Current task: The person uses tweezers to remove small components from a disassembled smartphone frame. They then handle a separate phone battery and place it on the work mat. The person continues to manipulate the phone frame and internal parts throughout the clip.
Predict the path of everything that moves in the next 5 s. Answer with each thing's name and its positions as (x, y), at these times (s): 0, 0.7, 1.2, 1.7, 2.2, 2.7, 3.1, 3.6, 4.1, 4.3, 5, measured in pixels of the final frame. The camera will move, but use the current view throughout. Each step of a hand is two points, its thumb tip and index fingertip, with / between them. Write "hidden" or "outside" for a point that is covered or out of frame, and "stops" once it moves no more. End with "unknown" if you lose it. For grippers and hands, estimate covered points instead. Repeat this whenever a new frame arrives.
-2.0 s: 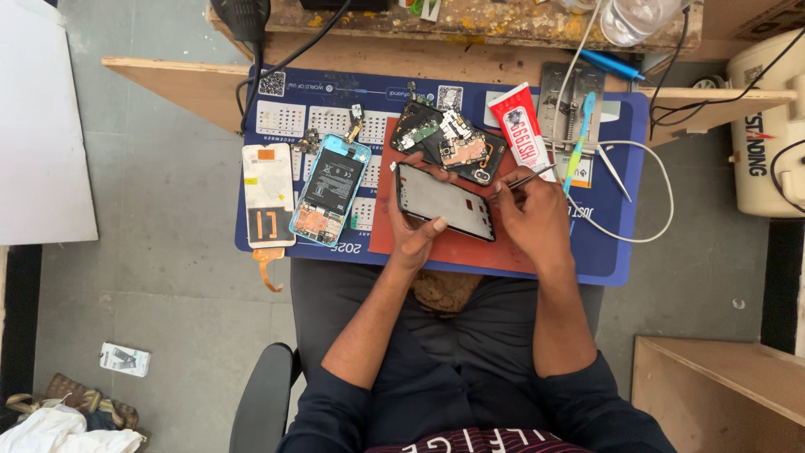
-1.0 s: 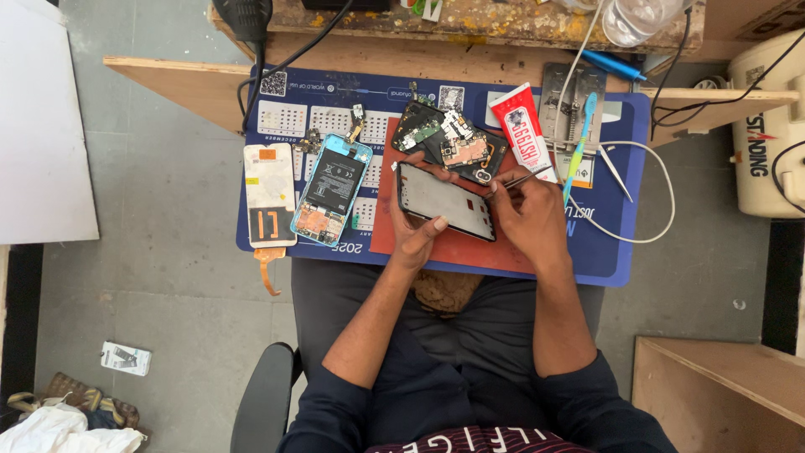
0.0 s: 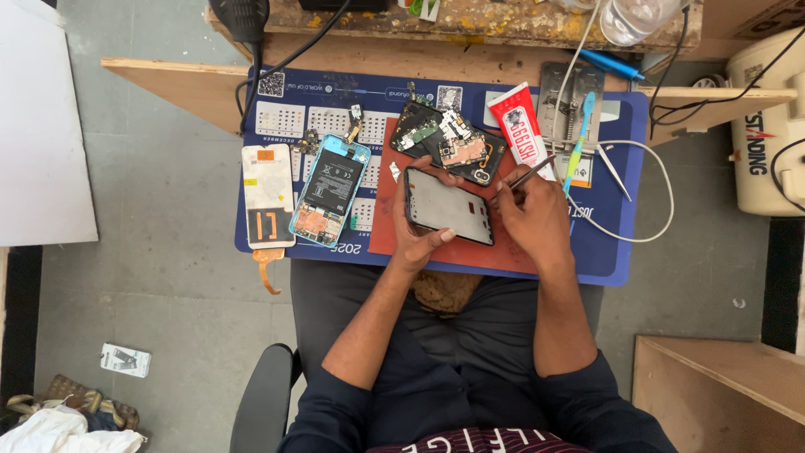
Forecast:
right hand: (502, 183)/(503, 189) (503, 185)/(502, 190) (495, 182)/(496, 185) (498, 178)/(497, 186) (495, 179)/(493, 183) (497, 177)/(499, 185) (492, 179)/(492, 184) (496, 178)/(499, 187) (485, 184)/(486, 187) (491, 182)/(494, 183) (483, 185)/(481, 183)

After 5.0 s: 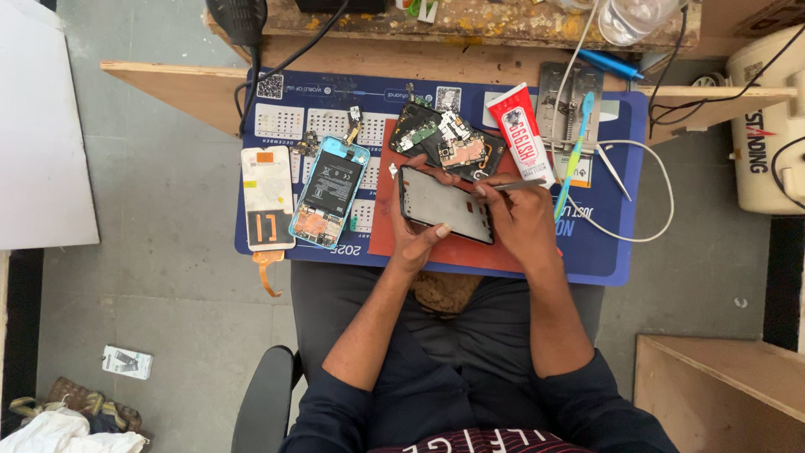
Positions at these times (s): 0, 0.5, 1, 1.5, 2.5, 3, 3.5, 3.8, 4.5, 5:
black phone frame with gray inner plate: (445, 204) (447, 205) (449, 207) (451, 210) (449, 207) (449, 206) (447, 206) (442, 223) (451, 232) (440, 220)
long metal tweezers: (509, 187) (516, 178) (517, 177) (517, 173) (503, 187) (500, 189) (543, 182) (557, 181) (476, 191) (453, 183)
left hand: (448, 226)/(424, 158) (449, 230)/(424, 158) (453, 233)/(428, 158) (456, 237)/(433, 157) (453, 232)/(427, 157) (451, 231)/(427, 156) (451, 229)/(425, 155) (431, 230)/(440, 159) (442, 240)/(459, 172) (423, 225)/(431, 160)
right hand: (482, 186)/(480, 183) (493, 183)/(495, 187) (497, 183)/(497, 193) (495, 184)/(500, 201) (488, 196)/(500, 216) (485, 205)/(491, 225) (502, 186)/(502, 181) (513, 174)/(512, 165) (481, 196)/(478, 183) (500, 191)/(494, 178)

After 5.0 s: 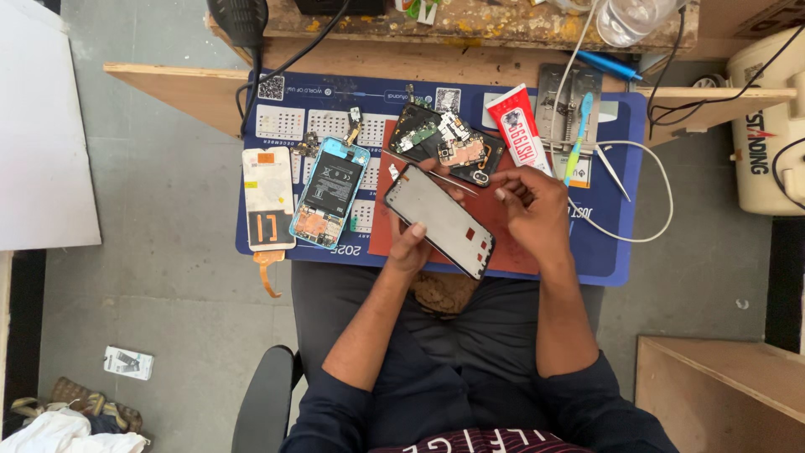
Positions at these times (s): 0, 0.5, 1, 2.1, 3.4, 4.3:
left hand: (423, 225)/(431, 161) (429, 230)/(438, 162) (429, 229)/(438, 161) (433, 225)/(437, 159) (456, 241)/(450, 166) (451, 235)/(444, 162)
right hand: (500, 192)/(495, 179) (476, 198)/(478, 188) (486, 193)/(489, 189) (492, 187)/(493, 189) (497, 187)/(497, 188) (504, 178)/(506, 192)

